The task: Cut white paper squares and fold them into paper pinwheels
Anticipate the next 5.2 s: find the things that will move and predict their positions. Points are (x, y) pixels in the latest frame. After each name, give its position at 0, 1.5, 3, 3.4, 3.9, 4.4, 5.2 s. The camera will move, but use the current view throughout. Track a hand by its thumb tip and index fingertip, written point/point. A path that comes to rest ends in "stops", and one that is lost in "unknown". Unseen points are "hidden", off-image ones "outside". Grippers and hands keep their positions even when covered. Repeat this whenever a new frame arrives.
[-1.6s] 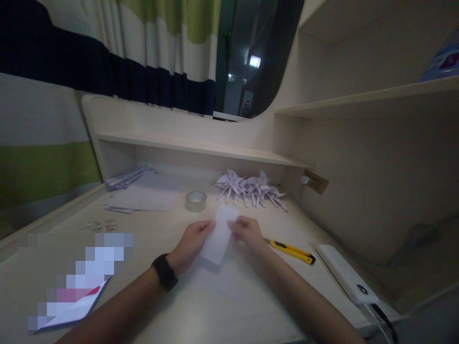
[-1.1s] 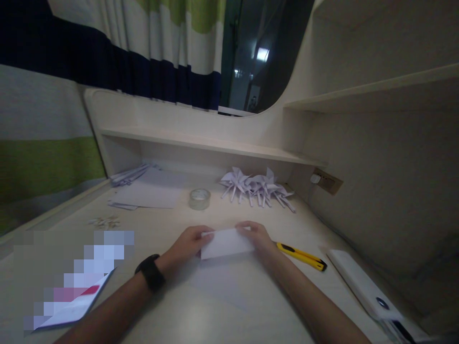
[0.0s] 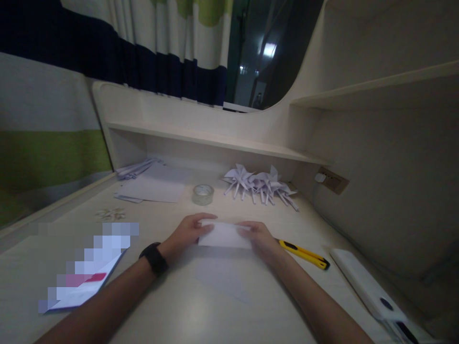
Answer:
white paper strip: (225, 235) (224, 236) (231, 228) (228, 228) (217, 214) (222, 224) (221, 234)
left hand: (215, 227)/(216, 221) (217, 232)/(218, 230) (227, 230)/(235, 228) (227, 236)/(230, 233) (212, 219)/(210, 223) (215, 227)/(214, 211) (216, 235)/(220, 239)
right hand: (239, 231)/(235, 226) (238, 230)/(236, 226) (227, 229)/(229, 222) (233, 230)/(228, 228) (234, 232)/(243, 206) (234, 228)/(233, 227) (231, 236)/(226, 238)

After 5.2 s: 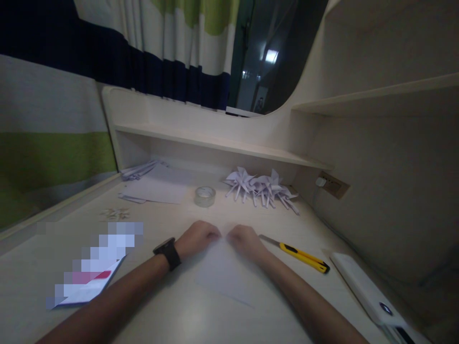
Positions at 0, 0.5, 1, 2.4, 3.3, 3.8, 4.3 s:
left hand: (218, 237)/(222, 241) (219, 236)/(220, 241) (217, 242)/(216, 242) (203, 240)/(200, 243) (205, 232)/(201, 237) (219, 240)/(221, 238) (217, 242)/(218, 243)
right hand: (232, 238)/(227, 240) (235, 243)/(225, 241) (232, 241)/(228, 242) (244, 245)/(242, 246) (231, 239)/(224, 234) (233, 240)/(226, 236) (233, 243)/(229, 243)

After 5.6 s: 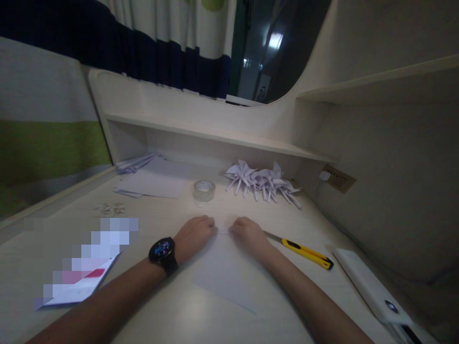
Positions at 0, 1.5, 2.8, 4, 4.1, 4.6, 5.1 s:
white paper strip: (223, 228) (224, 229) (223, 230) (223, 231) (224, 231) (223, 228) (225, 219)
left hand: (214, 235)/(212, 234) (212, 232)/(209, 235) (210, 231)/(211, 236) (207, 233)/(207, 237) (209, 232)/(210, 233) (210, 227)/(213, 229) (215, 221)/(214, 221)
right hand: (233, 234)/(231, 236) (241, 236)/(236, 235) (238, 234)/(235, 233) (241, 234)/(235, 234) (242, 235)/(234, 234) (241, 232)/(234, 230) (239, 224)/(235, 221)

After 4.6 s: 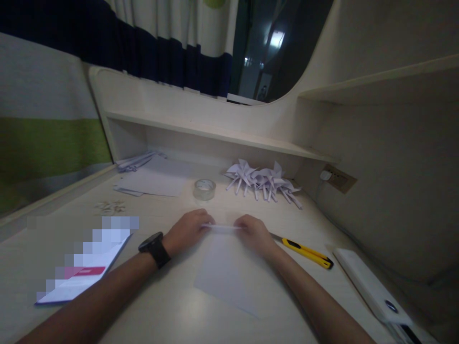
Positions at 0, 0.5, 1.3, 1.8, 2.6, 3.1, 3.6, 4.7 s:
right hand: (241, 231)/(235, 229) (239, 223)/(236, 220) (238, 227)/(233, 228) (236, 227)/(234, 229) (228, 226)/(228, 226) (227, 225)/(228, 225) (230, 224)/(230, 225) (235, 223)/(234, 223)

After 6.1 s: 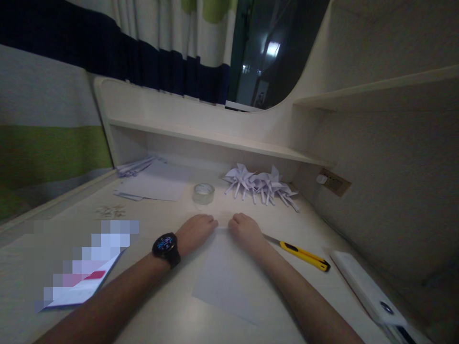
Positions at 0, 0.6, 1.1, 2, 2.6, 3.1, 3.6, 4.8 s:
left hand: (212, 230)/(212, 232) (213, 225)/(211, 226) (213, 227)/(211, 230) (212, 226)/(212, 228) (210, 221)/(216, 222) (216, 224)/(215, 225) unknown

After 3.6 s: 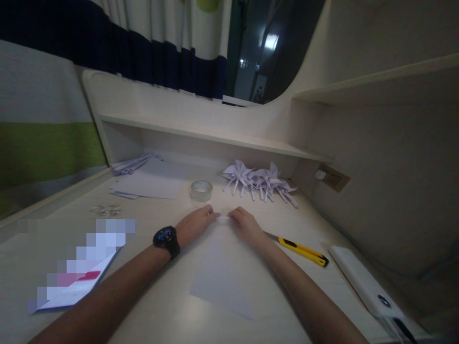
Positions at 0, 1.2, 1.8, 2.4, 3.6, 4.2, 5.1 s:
right hand: (232, 220)/(227, 218) (227, 220)/(225, 221) (225, 221)/(224, 218) (233, 214)/(232, 214) (226, 219)/(226, 215) (222, 223)/(220, 223) (219, 225)/(217, 225)

